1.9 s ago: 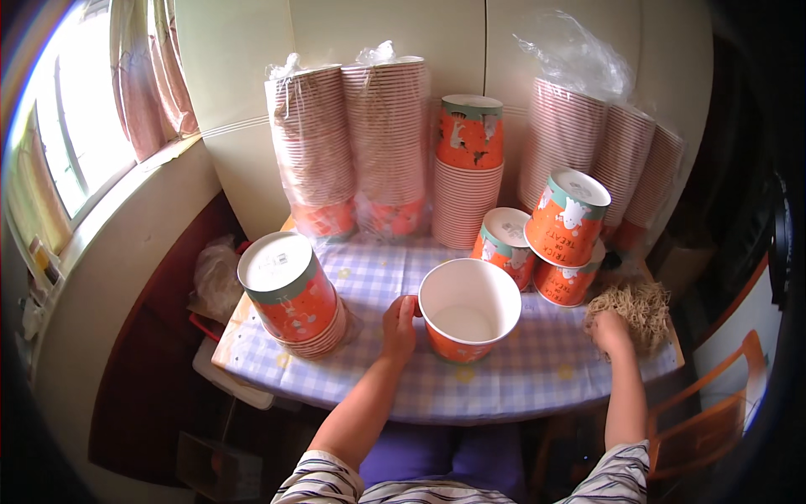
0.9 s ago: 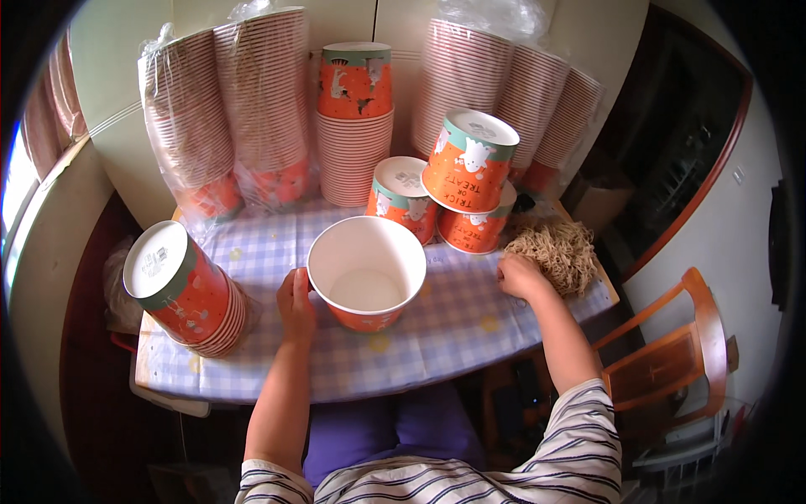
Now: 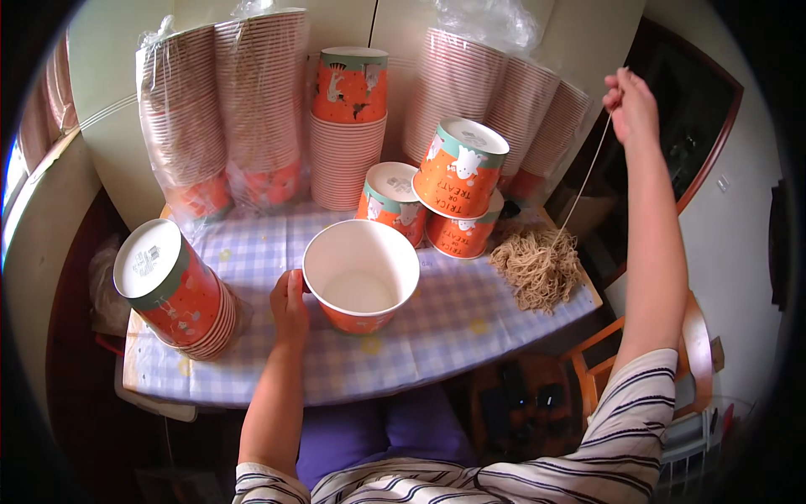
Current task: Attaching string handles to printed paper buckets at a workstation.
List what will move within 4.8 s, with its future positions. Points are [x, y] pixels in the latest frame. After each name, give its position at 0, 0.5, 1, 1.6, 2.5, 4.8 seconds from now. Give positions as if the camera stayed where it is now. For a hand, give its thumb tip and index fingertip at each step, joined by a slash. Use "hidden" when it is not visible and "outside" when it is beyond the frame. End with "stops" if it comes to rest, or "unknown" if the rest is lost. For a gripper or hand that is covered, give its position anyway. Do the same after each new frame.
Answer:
piece of tan twine: [591, 170] [480, 245] [378, 304] [384, 334] [386, 400] [341, 255]
left hand: [293, 271]/[310, 276] [296, 269]/[309, 276] [363, 314]/[357, 304] [380, 341]/[378, 333] [378, 408]/[376, 400] [316, 254]/[321, 246]
right hand: [620, 66]/[614, 69] [472, 189]/[469, 188] [395, 302]/[390, 294] [394, 339]/[395, 329] [399, 403]/[397, 400] [350, 258]/[351, 257]

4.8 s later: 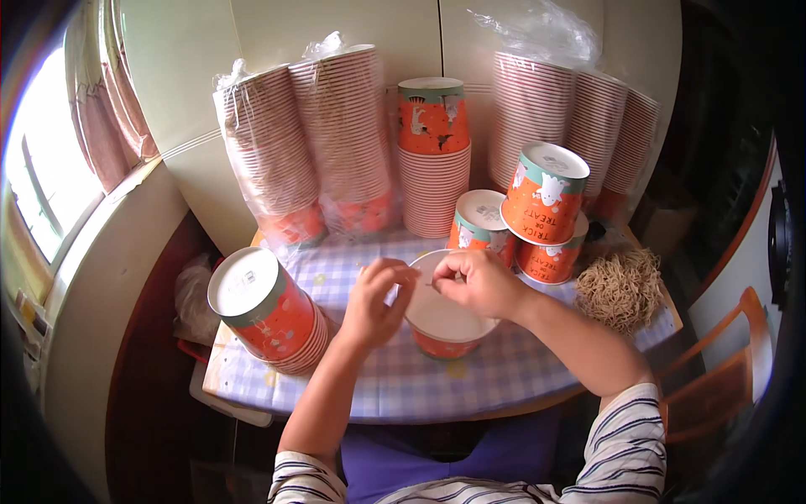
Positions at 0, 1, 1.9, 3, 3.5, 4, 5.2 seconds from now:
orange printed paper bucket: [451, 309] [453, 312] [456, 310] [459, 309] [438, 291] [424, 291] [411, 292]
piece of tan twine: [431, 285] [427, 264] [420, 265] [411, 329] [411, 333] stops
left hand: [408, 284]/[412, 276] [410, 270]/[417, 265] [412, 272]/[419, 267] [392, 342]/[398, 349] [404, 346]/[410, 350] [413, 359]/[413, 355] [405, 345]/[404, 335]
right hand: [440, 288]/[441, 287] [431, 266]/[435, 267] [426, 267]/[431, 270] [421, 379]/[421, 377] [430, 370]/[427, 367] [417, 355]/[420, 347] [421, 355]/[421, 350]

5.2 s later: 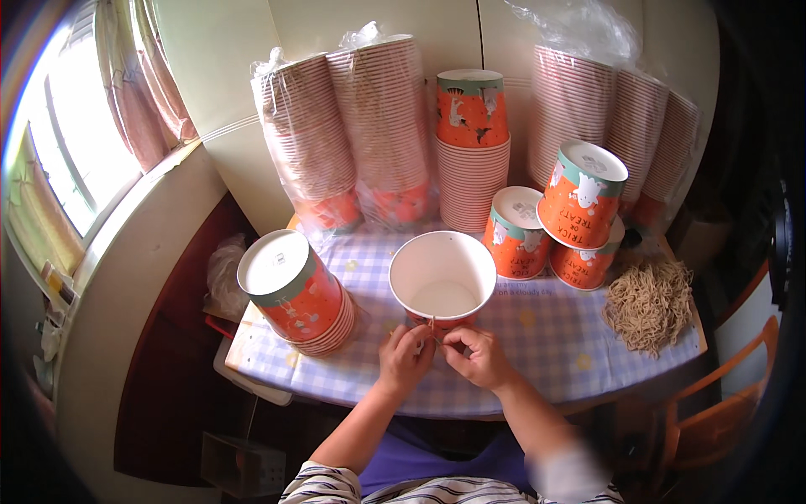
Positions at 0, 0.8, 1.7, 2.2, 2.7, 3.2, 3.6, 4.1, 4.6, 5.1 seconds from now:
orange printed paper bucket: [442, 285] [439, 283] [438, 278] [437, 276] [435, 277] [435, 277] [426, 276] stops
right hand: [444, 349]/[445, 344] [443, 332]/[446, 328] [441, 332]/[436, 328] [448, 329]/[442, 327] [447, 329]/[439, 328] [448, 328]/[439, 328] [440, 323]/[432, 324] [445, 322]/[443, 323] stops

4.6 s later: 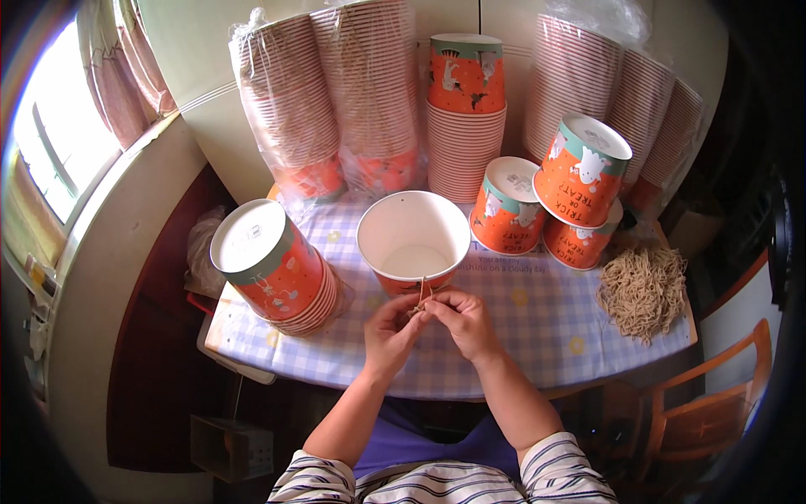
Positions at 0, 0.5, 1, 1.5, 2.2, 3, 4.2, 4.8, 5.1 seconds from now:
piece of tan twine: [424, 296] [424, 295] [422, 296] [420, 297] [420, 296] [422, 301] [436, 318] [437, 319] [433, 287]
left hand: [422, 311]/[419, 293] [415, 309]/[413, 304] [409, 307]/[415, 304] [406, 311]/[411, 309] [413, 315]/[416, 315] [418, 326]/[421, 322] [440, 355]/[437, 354] [440, 359]/[441, 356] [424, 343]/[423, 335]
right hand: [429, 302]/[422, 303] [432, 297]/[428, 302] [433, 297]/[429, 301] [437, 296]/[430, 297] [426, 304]/[423, 303] [426, 313]/[422, 311] [427, 288]/[424, 289] [425, 282]/[426, 290] [433, 291]/[424, 295]

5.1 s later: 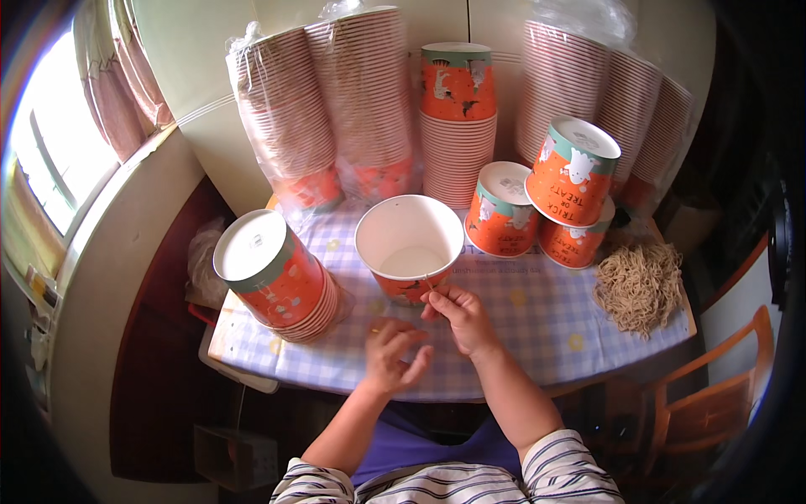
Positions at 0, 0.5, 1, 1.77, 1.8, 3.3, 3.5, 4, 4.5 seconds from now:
orange printed paper bucket: [409, 251] [410, 250] [413, 249] [411, 249] [411, 248] [444, 265] stops
piece of tan twine: [431, 291] [429, 313] [432, 317] [431, 316] [430, 316] [543, 286] [504, 352] [492, 358] [455, 380]
left hand: [424, 346]/[423, 337] [419, 288]/[420, 276] [424, 292]/[428, 274] [426, 282]/[430, 267] [426, 280]/[430, 265] [436, 361]/[440, 358] [474, 380]/[478, 348] [444, 376]/[452, 372] [447, 373]/[447, 367]
right hand: [431, 295]/[422, 299] [428, 295]/[420, 298] [426, 296]/[417, 300] [427, 296]/[418, 297] [429, 297]/[419, 297] [569, 283]/[554, 293] [542, 296]/[530, 308] [553, 291]/[539, 302] [460, 386]/[464, 339]

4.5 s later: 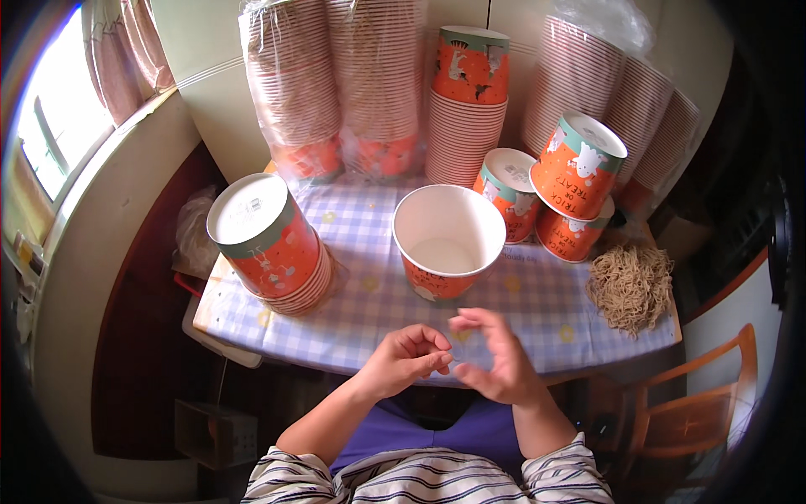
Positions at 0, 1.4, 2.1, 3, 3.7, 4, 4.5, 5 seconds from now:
orange printed paper bucket: [447, 243] [447, 243] [447, 243] [468, 264] [470, 271] stops
piece of tan twine: [451, 362] [440, 356] [454, 356] hidden [515, 259] [510, 261] stops
left hand: [444, 353]/[443, 347] [438, 363]/[441, 366] [446, 362]/[445, 354] [413, 251]/[411, 228] [408, 303]/[405, 287] stops
right hand: [459, 367]/[465, 320] [444, 373]/[436, 347] [463, 357]/[463, 350] [520, 119]/[516, 123] [436, 279]/[436, 276] [430, 282]/[431, 280] stops

